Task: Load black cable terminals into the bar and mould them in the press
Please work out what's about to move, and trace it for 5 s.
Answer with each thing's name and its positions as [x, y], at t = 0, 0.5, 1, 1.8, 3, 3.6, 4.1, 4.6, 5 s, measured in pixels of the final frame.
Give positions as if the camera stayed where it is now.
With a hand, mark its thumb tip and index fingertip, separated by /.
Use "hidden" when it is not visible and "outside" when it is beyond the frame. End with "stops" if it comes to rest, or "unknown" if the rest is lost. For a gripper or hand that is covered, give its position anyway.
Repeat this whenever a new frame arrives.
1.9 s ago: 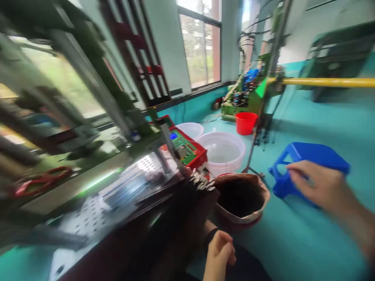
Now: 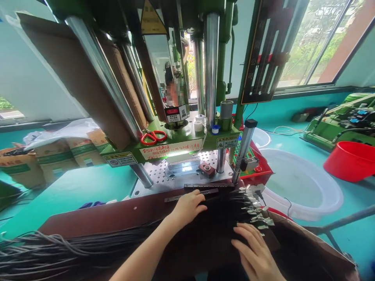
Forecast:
slotted metal terminal bar: [191, 194] [191, 194] [191, 194] [191, 194] [189, 210] [206, 209] [207, 207] [208, 204] [205, 208]
bunch of black cables with terminals: hidden [191, 245] [209, 230] [204, 235] [185, 228] [204, 234] [200, 224] [202, 226] [200, 227]
left hand: [206, 206]/[203, 204] [193, 243]/[194, 249] [211, 252]/[215, 248] [211, 231]/[216, 229] [188, 223]/[193, 231] [213, 235]/[213, 240] [207, 219]/[204, 226] [208, 218]/[208, 231] [204, 218]/[204, 230]
right hand: [246, 250]/[233, 244] [237, 212]/[225, 201] [193, 245]/[185, 237] [201, 225]/[187, 214] [211, 221]/[200, 211] [221, 225]/[216, 214] [222, 225]/[218, 215] [222, 228]/[219, 215] [220, 230]/[216, 216]

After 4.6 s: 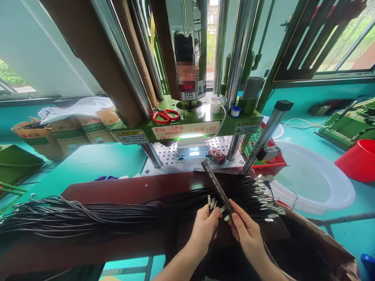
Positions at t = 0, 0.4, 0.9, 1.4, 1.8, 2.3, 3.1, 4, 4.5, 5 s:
slotted metal terminal bar: [219, 190] [215, 193] [217, 192] [214, 193] [215, 194] [213, 196] [212, 198] [208, 205] [210, 208] [212, 191]
bunch of black cables with terminals: [213, 209] [211, 210] [209, 206] [207, 205] [199, 202] [205, 207] [204, 207] [197, 216] [195, 220] [203, 210]
left hand: [220, 203]/[218, 214] [216, 202]/[215, 213] [217, 199]/[212, 209] [215, 199]/[210, 208] [199, 193]/[203, 198] [211, 200]/[207, 214] [206, 197]/[205, 211] [196, 203]/[191, 229] [189, 202]/[180, 229] [191, 190]/[196, 208]
right hand: [233, 213]/[229, 201] [232, 214]/[226, 202] [234, 214]/[229, 202] [230, 219]/[225, 204] [233, 214]/[228, 204] [231, 218]/[227, 207] [230, 219]/[225, 208] [229, 222]/[223, 212] [231, 224]/[224, 214] [238, 205]/[223, 189]

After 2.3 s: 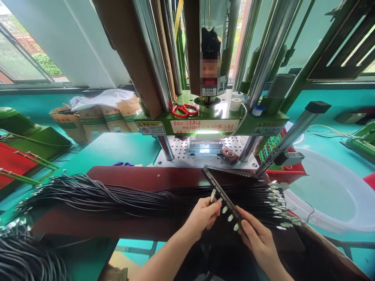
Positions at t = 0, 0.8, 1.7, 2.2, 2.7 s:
slotted metal terminal bar: [223, 196] [222, 197] [217, 204] [218, 207] [222, 191]
bunch of black cables with terminals: [216, 205] [215, 205] [207, 212] [206, 216] [214, 207]
left hand: [223, 199]/[217, 212] [218, 195]/[215, 209] [207, 199]/[201, 223] [201, 198]/[190, 222] [204, 186]/[207, 204]
right hand: [241, 220]/[237, 208] [240, 221]/[235, 209] [239, 224]/[233, 213] [241, 226]/[234, 215] [250, 208]/[235, 190]

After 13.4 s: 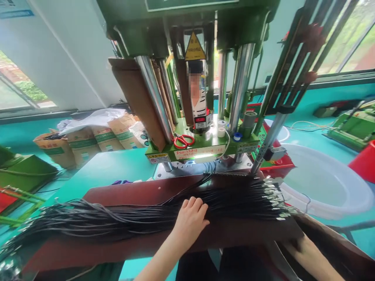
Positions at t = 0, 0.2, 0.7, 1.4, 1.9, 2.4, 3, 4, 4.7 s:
bunch of black cables with terminals: hidden hidden [228, 194] [294, 210] [288, 198] [290, 200] [284, 199] [307, 207] [294, 223]
left hand: [206, 218]/[207, 210] [205, 204]/[205, 207] [201, 204]/[201, 197] [287, 219]/[280, 221] [285, 201]/[275, 203] [291, 201]/[279, 205] [286, 200]/[275, 205] [306, 194]/[308, 201] [288, 234]/[292, 249]
right hand: [284, 235]/[280, 224] [296, 260]/[281, 238] [253, 216]/[240, 196] [288, 205]/[277, 191] [302, 196]/[300, 213] [314, 196]/[306, 201] [306, 186]/[290, 190] [315, 194]/[305, 190] [288, 208]/[271, 210]

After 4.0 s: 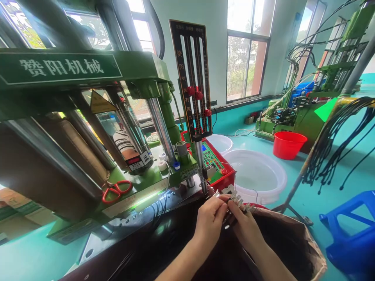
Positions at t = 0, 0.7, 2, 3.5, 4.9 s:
slotted metal terminal bar: hidden hidden [200, 200] [184, 221] [188, 225]
bunch of black cables with terminals: [229, 214] [219, 238] [170, 258] [187, 254] [178, 247]
left hand: [224, 202]/[230, 207] [214, 255]/[225, 267] [172, 249]/[182, 255] [190, 241]/[191, 251] [189, 237]/[187, 249]
right hand: [230, 199]/[226, 198] [212, 226]/[202, 235] [192, 206]/[191, 202] [196, 238]/[193, 227] [201, 238]/[196, 227]

